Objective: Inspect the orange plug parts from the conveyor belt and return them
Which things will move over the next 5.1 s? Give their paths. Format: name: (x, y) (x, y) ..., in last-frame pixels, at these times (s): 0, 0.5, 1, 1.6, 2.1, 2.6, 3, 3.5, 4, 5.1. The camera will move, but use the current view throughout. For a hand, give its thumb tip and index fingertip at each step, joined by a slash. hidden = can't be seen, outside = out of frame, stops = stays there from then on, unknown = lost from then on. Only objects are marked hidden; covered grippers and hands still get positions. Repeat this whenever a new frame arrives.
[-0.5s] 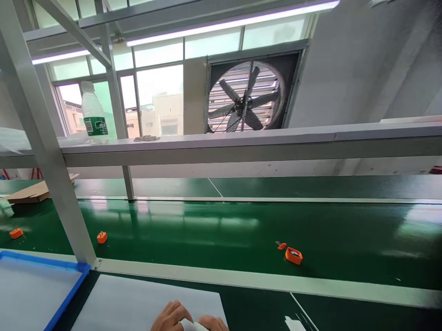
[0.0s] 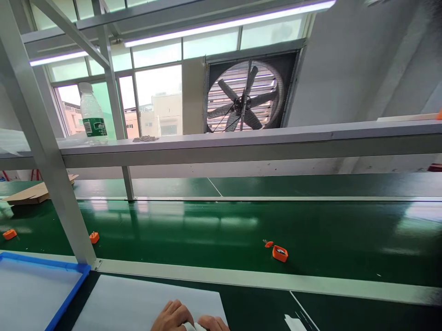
orange plug part: (280, 253) (280, 253) (280, 253) (280, 253) (271, 271) outside outside outside outside outside

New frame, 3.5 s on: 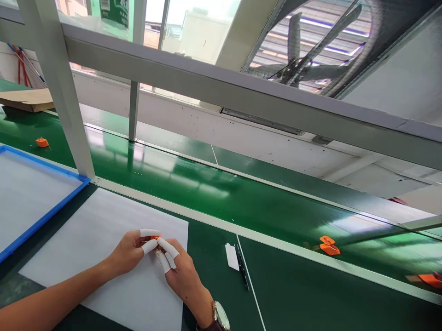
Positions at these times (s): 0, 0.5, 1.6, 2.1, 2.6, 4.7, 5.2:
orange plug part: (153, 242) (160, 240) (157, 239) (160, 227) (156, 181) (110, 171) (110, 171)
left hand: (158, 242)/(164, 234) (159, 248)/(165, 238) (158, 242)/(162, 233) (160, 232)/(161, 219) (159, 181)/(155, 176) (155, 292)/(152, 279) (153, 286)/(153, 279)
right hand: (163, 252)/(159, 236) (164, 246)/(161, 233) (172, 240)/(167, 232) (169, 243)/(162, 239) (170, 244)/(163, 240) unknown

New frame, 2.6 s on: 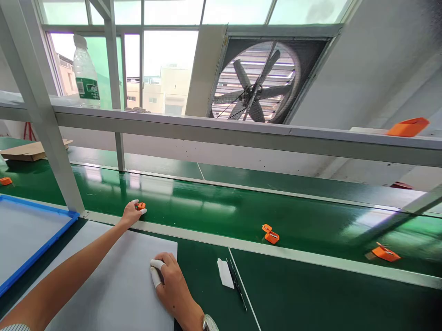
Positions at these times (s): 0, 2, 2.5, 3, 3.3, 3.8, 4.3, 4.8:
orange plug part: (141, 206) (49, 188) stops
left hand: (145, 206)/(142, 201) (140, 327)/(139, 315) (138, 321)/(140, 313) (139, 322)/(140, 309) (140, 316)/(135, 316) (144, 316)/(138, 314) (139, 308)/(150, 302) (175, 229)/(173, 220)

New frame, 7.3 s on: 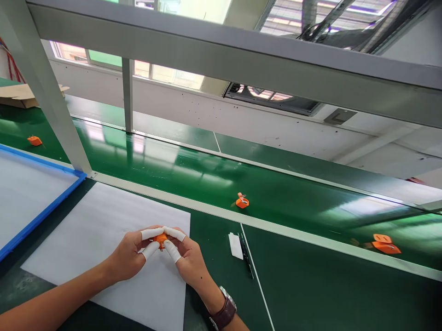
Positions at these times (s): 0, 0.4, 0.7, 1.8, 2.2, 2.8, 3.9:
orange plug part: (160, 239) (162, 241) (159, 238) (163, 239) (165, 237) (155, 210) (137, 171)
orange plug part: (242, 202) (242, 202) (242, 202) (242, 202) (242, 202) (242, 202) (202, 195)
left hand: (157, 246)/(168, 228) (160, 241)/(167, 230) (160, 239)/(166, 227) (162, 242)/(169, 233) (158, 246)/(166, 228) (155, 213)/(157, 200) (184, 186)/(180, 184)
right hand: (165, 242)/(161, 229) (171, 239)/(163, 228) (175, 233)/(166, 226) (166, 241)/(163, 229) (170, 237)/(169, 222) (169, 232)/(164, 226) (171, 232)/(166, 223)

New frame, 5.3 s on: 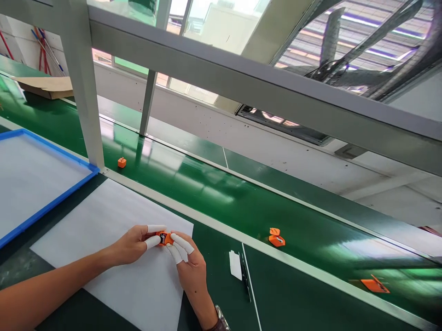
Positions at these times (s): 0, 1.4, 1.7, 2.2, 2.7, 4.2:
orange plug part: (164, 238) (166, 241) (165, 238) (168, 243) (169, 243) (164, 224)
left hand: (163, 239)/(172, 232) (164, 243)/(172, 235) (165, 246)/(171, 231) (165, 247)/(175, 234) (167, 243)/(174, 235) (164, 230)/(162, 219)
right hand: (171, 246)/(170, 235) (175, 243)/(171, 230) (178, 240)/(172, 230) (169, 244)/(168, 232) (175, 241)/(170, 230) (172, 240)/(168, 228)

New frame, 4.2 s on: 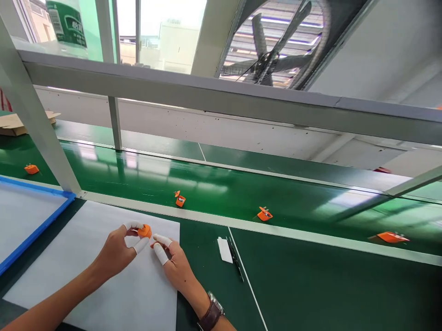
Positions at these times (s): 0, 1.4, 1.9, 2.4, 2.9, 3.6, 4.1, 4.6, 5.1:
orange plug part: (144, 232) (118, 181) stops
orange plug part: (180, 200) (177, 215) (155, 256) (122, 240) (116, 238) (131, 235) (129, 231) (159, 188) (158, 191)
orange plug part: (264, 216) (264, 216) (264, 216) (264, 216) (264, 216) (264, 216) (264, 216) (264, 216) (187, 203)
left hand: (146, 237)/(144, 227) (168, 211)/(169, 202) (151, 247)/(157, 237) (146, 246)/(155, 239) (147, 250)/(152, 239) (147, 255)/(155, 240) (146, 246)/(145, 230) (155, 185)/(153, 182) (173, 203)/(167, 198)
right hand: (156, 245)/(153, 235) (168, 234)/(164, 223) (159, 246)/(157, 236) (158, 250)/(154, 239) (152, 254)/(150, 243) (153, 251)/(151, 238) (160, 245)/(155, 238) (161, 250)/(154, 246) (160, 251)/(154, 250)

